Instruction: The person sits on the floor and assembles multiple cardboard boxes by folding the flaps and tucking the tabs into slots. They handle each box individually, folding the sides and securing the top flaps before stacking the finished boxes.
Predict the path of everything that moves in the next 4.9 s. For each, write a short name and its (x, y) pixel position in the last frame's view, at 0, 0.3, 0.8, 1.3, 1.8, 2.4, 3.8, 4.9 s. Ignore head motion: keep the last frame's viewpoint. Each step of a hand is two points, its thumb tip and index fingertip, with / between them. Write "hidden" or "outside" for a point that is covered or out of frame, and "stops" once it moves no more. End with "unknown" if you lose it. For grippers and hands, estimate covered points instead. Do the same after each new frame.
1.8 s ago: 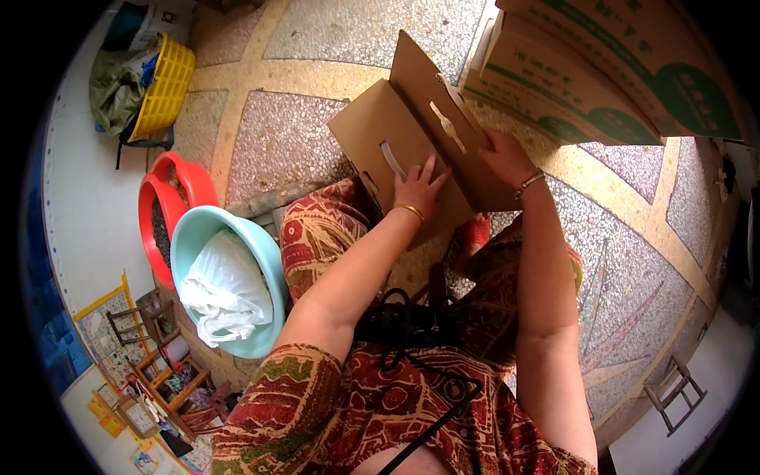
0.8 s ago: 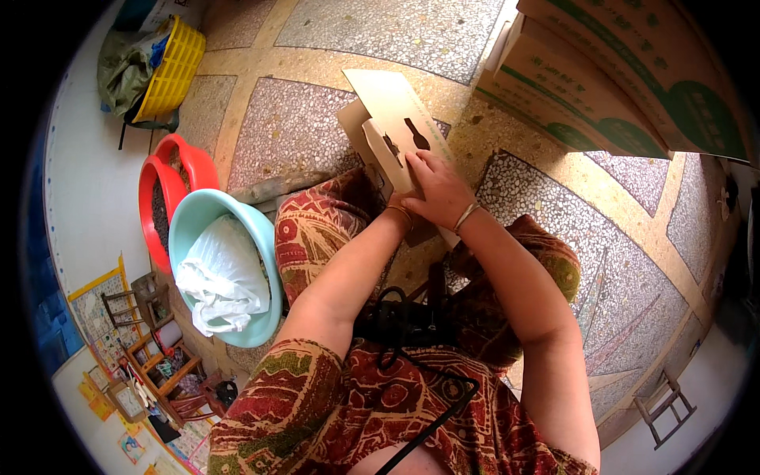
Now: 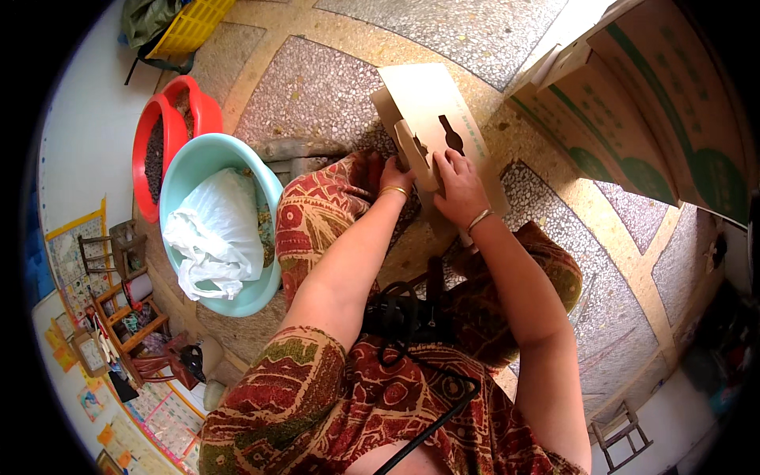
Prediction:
brown cardboard box with white handle: (442, 145) (447, 141) (443, 145) (443, 151) (444, 149) (457, 145) stops
left hand: (418, 168)/(395, 158) (421, 167)/(403, 161) (410, 166)/(404, 165) (402, 169)/(407, 168) (400, 170)/(404, 168) (422, 168)/(420, 170) (434, 161)/(427, 172) (422, 158)/(416, 164)
right hand: (440, 191)/(438, 154) (451, 186)/(451, 148) (440, 188)/(440, 155) (437, 197)/(433, 176) (443, 156)/(455, 157) (459, 154)/(468, 143) (455, 157)/(456, 148) (440, 165)/(444, 155)

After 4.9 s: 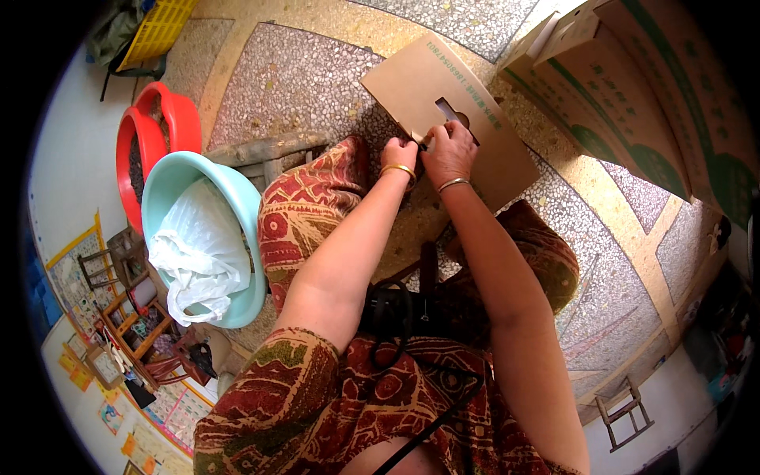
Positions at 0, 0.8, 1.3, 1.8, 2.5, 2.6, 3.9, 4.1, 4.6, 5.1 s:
left hand: (411, 141)/(405, 147) (410, 141)/(406, 148) (415, 144)/(416, 150) (417, 142)/(414, 148) (412, 145)/(414, 148) (412, 144)/(414, 149) (422, 137)/(415, 141) (423, 137)/(415, 142) (425, 148)/(422, 149) (429, 149)/(424, 145)
right hand: (430, 150)/(433, 138) (431, 146)/(430, 141) (433, 144)/(433, 139) (434, 153)/(436, 138) (428, 144)/(440, 129) (428, 144)/(441, 129) (431, 152)/(442, 124) (432, 151)/(438, 126) (436, 147)/(438, 125) (453, 149)/(445, 129)

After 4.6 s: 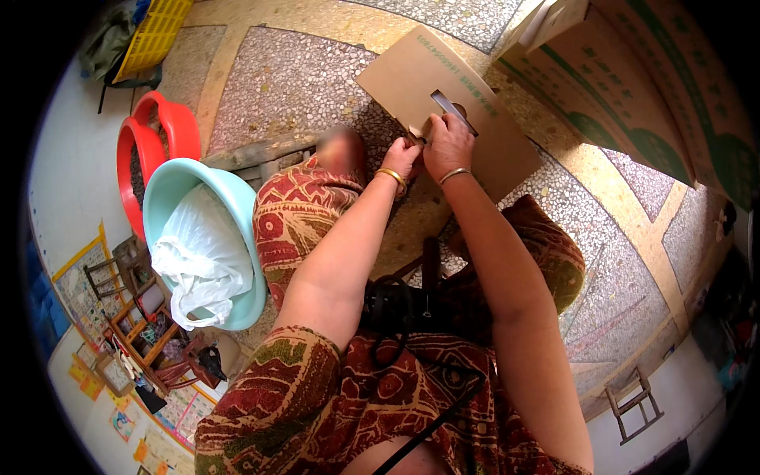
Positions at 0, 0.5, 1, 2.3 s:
left hand: (421, 142)/(419, 144) (426, 143)/(421, 140) (415, 135)/(419, 144) (396, 106)/(395, 112)
right hand: (432, 141)/(433, 119) (449, 143)/(440, 122) (433, 152)/(428, 132) (450, 110)/(450, 121)

